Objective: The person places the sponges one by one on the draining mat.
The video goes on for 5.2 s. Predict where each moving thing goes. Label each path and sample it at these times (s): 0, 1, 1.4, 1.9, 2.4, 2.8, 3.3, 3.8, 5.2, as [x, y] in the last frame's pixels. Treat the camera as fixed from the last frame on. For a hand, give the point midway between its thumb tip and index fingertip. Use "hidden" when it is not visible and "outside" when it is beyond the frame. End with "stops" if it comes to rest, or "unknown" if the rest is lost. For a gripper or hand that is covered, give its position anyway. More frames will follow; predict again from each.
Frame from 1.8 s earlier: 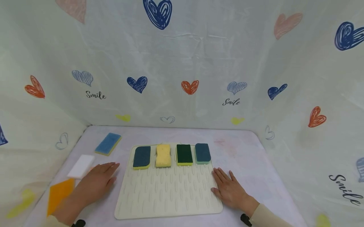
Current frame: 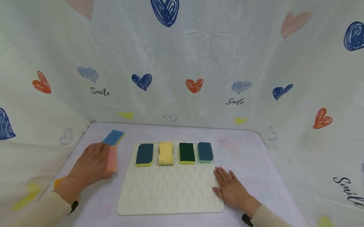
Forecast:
pink sponge: [110, 158] [139, 185] [140, 185] [141, 185] [143, 185] [144, 185] [144, 186] [142, 195] [142, 195]
orange sponge: [58, 183] [58, 183] [58, 183] [58, 183] [58, 183] [58, 183] [58, 183] [58, 183] [70, 190]
left hand: [105, 160] [138, 187] [139, 187] [139, 188] [140, 188] [140, 188] [139, 188] [117, 181] [67, 189]

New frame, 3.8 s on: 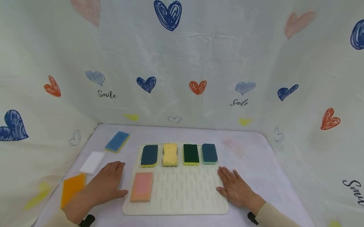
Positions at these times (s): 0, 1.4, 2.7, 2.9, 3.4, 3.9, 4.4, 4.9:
orange sponge: [72, 189] [77, 186] [117, 161] [125, 160] [144, 163] [163, 178] [169, 185] [170, 186]
left hand: [122, 181] [75, 188] [114, 161] [122, 161] [143, 165] [162, 179] [169, 186] [170, 188]

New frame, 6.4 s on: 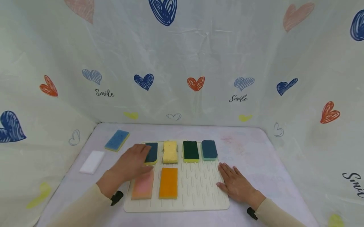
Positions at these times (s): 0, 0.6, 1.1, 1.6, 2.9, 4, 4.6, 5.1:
white sponge: [92, 161] [92, 161] [97, 161] hidden [125, 144] [172, 155] [185, 166] [193, 178]
left hand: [147, 160] [87, 160] [90, 162] unknown

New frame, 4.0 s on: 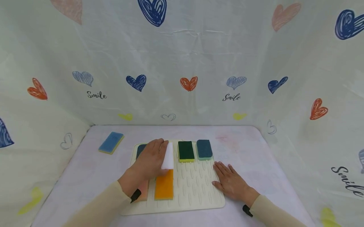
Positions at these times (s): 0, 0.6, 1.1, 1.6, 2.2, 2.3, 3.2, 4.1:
white sponge: [167, 156] [179, 166] [188, 178] [189, 182] stops
left hand: [165, 157] [178, 168] [187, 180] [189, 185] [190, 185] [190, 185] [188, 177] [118, 136]

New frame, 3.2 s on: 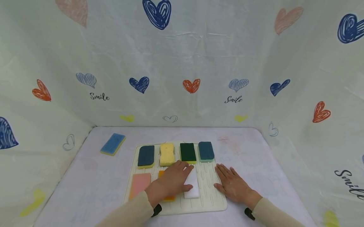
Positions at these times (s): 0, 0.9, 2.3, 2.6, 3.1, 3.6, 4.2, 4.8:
light blue and yellow sponge: hidden hidden [119, 144] [119, 143] [120, 137] [122, 132] [130, 128] [156, 135]
left hand: [191, 179] [121, 138] [113, 143] [114, 143] [113, 136] [116, 132] [125, 129] [153, 137]

